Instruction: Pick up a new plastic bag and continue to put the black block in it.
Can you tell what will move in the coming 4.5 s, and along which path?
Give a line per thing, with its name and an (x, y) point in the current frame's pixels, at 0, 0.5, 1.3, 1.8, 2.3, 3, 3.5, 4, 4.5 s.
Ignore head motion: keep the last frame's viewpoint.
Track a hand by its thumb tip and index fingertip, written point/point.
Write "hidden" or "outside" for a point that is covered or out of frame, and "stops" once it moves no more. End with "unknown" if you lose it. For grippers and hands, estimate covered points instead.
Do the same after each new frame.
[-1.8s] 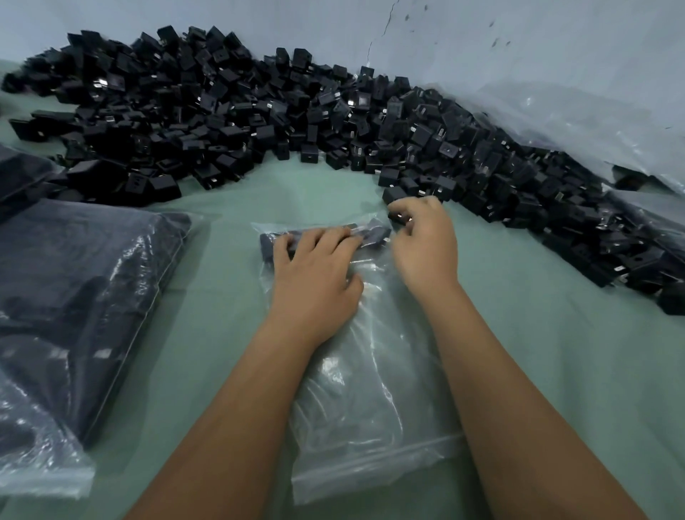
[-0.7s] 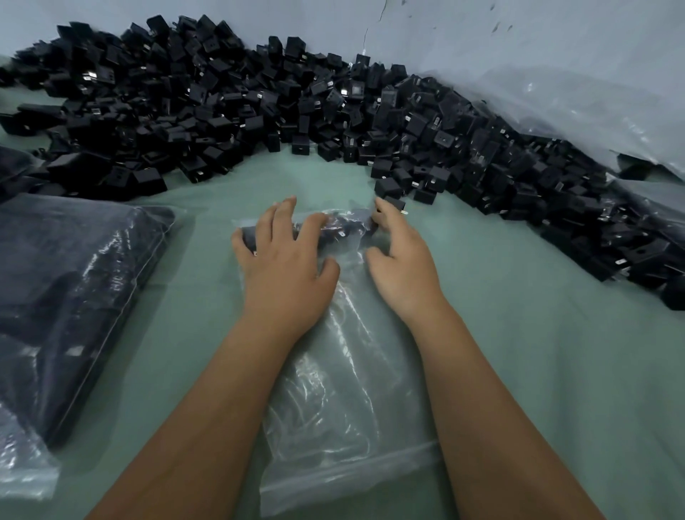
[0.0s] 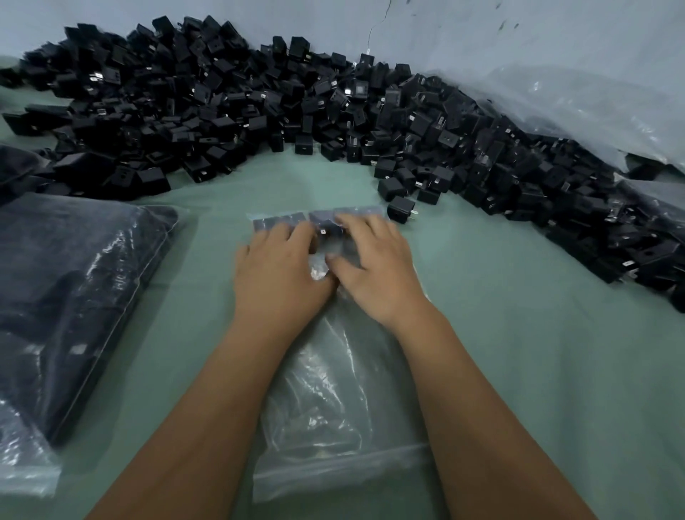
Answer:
clear zip plastic bag: (334, 354) (339, 349) (336, 335) (333, 312) (330, 289) (337, 318) (311, 273) (293, 269) (281, 283)
black charger block: hidden hidden hidden hidden hidden (415, 253) (394, 262) (360, 266) (324, 311)
left hand: (326, 262)/(307, 244) (322, 254)/(289, 222) (354, 271)/(356, 228) unknown
right hand: (331, 252)/(333, 219) (369, 240)/(388, 197) (350, 191)/(352, 158) (122, 202)/(93, 164) (302, 162)/(294, 150) (418, 217)/(416, 200) (388, 253)/(380, 239) (345, 271)/(366, 237) (313, 329)/(318, 280)

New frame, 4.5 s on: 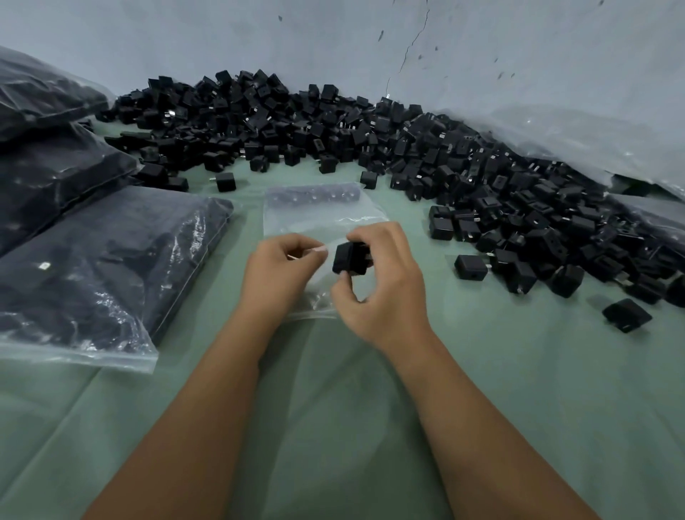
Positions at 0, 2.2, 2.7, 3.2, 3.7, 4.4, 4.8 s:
clear zip plastic bag: (319, 241) (334, 250) (324, 242) (336, 252) (325, 244) (322, 238) (335, 246)
black charger block: (471, 267) (471, 267) (471, 267) (462, 266) (421, 226) (327, 282) (337, 274)
left hand: (324, 250)/(328, 253) (260, 249)/(272, 226) (255, 253)/(270, 229) (313, 236)/(322, 228) (346, 285)/(343, 294) (330, 245)/(334, 251) (293, 210)/(323, 230)
right hand: (343, 270)/(347, 235) (279, 254)/(288, 250) (296, 270)/(294, 274) (463, 270)/(464, 251) (401, 227)/(425, 190) (322, 283)/(319, 262) (336, 275)/(328, 276)

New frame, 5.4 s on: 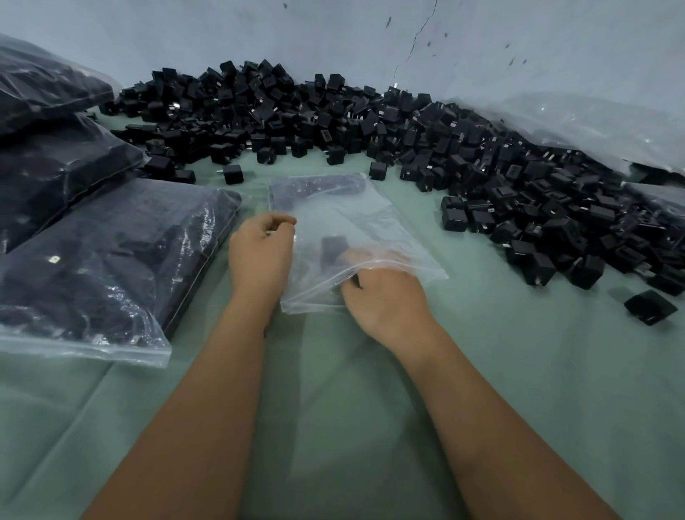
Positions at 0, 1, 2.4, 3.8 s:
black charger block: (334, 251) (314, 242) hidden hidden
black charger block: (650, 308) hidden (509, 232) (331, 270)
left hand: (283, 226)/(297, 218) (293, 232)/(304, 228) (373, 275)/(366, 246) (341, 234)/(345, 229)
right hand: (352, 272)/(346, 273) (317, 236)/(317, 245) (494, 250)/(490, 232) (333, 239)/(327, 244)

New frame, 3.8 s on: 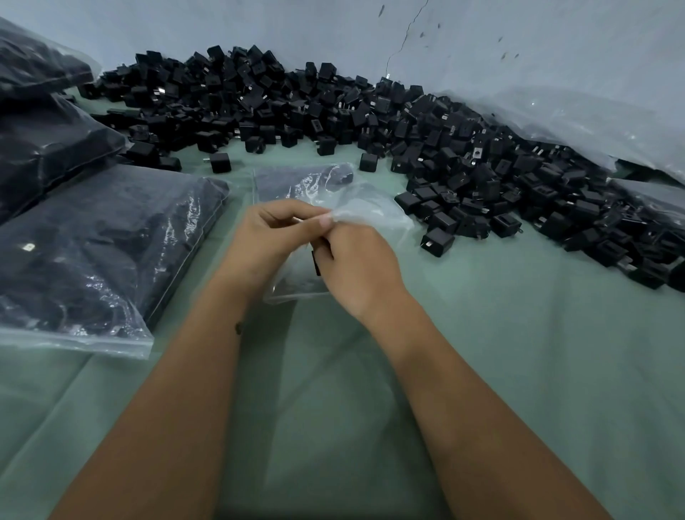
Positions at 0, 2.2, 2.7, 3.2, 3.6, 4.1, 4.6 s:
clear zip plastic bag: (326, 220) (331, 236) (334, 236) (320, 227) (335, 241) (339, 229) (326, 229)
black charger block: (437, 241) (437, 241) (437, 241) (437, 241) (441, 225) (427, 219) (417, 236)
left hand: (329, 224)/(334, 219) (258, 236)/(264, 210) (256, 238)/(264, 212) (299, 234)/(308, 225) (326, 208)/(321, 189) (341, 215)/(334, 196) (372, 257)/(363, 226)
right hand: (321, 229)/(316, 234) (311, 219)/(310, 201) (312, 219)/(304, 204) (338, 245)/(342, 259) (445, 228)/(448, 213) (422, 238)/(422, 208) (414, 242)/(403, 222)

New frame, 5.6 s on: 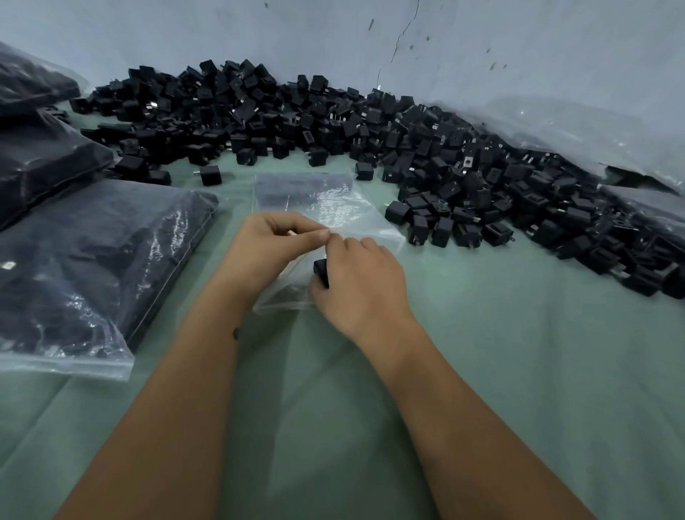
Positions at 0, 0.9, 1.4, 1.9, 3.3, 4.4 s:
clear zip plastic bag: (316, 225) (328, 235) (327, 242) (326, 243) (327, 241) (319, 226)
black charger block: (322, 271) (329, 252) hidden hidden hidden hidden
black charger block: (418, 231) (418, 231) (418, 231) (418, 231) (417, 232) (326, 266)
left hand: (329, 238)/(330, 237) (256, 233)/(254, 209) (253, 243)/(256, 220) (254, 241)/(258, 220) (332, 239)/(338, 236) (314, 221)/(317, 218)
right hand: (313, 265)/(326, 241) (313, 269)/(337, 295) (322, 230)/(331, 211) (327, 225)/(328, 217) (415, 231)/(403, 204) (319, 262)/(312, 244)

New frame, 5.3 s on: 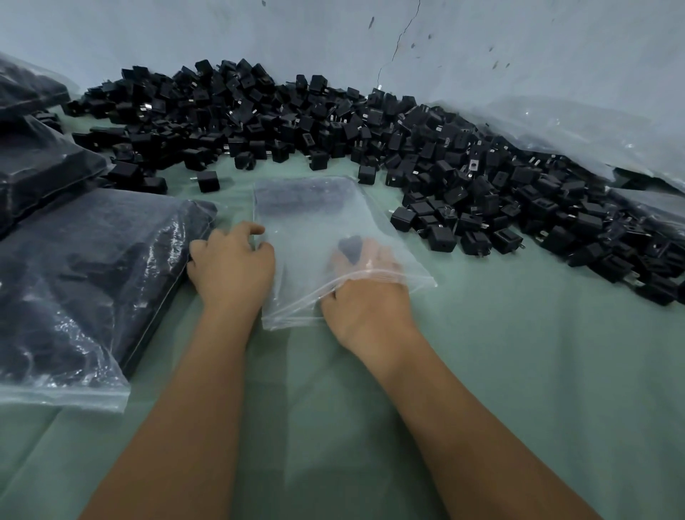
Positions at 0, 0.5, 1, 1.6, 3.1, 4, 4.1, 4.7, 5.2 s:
black charger block: (441, 238) (441, 238) (441, 238) (441, 238) (320, 284) hidden hidden hidden hidden
left hand: (259, 242)/(259, 225) (255, 247)/(268, 229) (253, 248)/(270, 233) (269, 242)/(275, 231) (245, 214)/(267, 219) (240, 253)/(267, 232) (239, 252)/(269, 233) (270, 234)/(276, 223) (334, 289)/(342, 262)
right hand: (331, 274)/(336, 264) (331, 232)/(333, 245) (337, 234)/(344, 226) (459, 234)/(452, 207) (310, 289)/(332, 306) (263, 248)/(266, 239) (280, 270)/(278, 264) (456, 246)/(466, 221) (458, 252)/(461, 237)

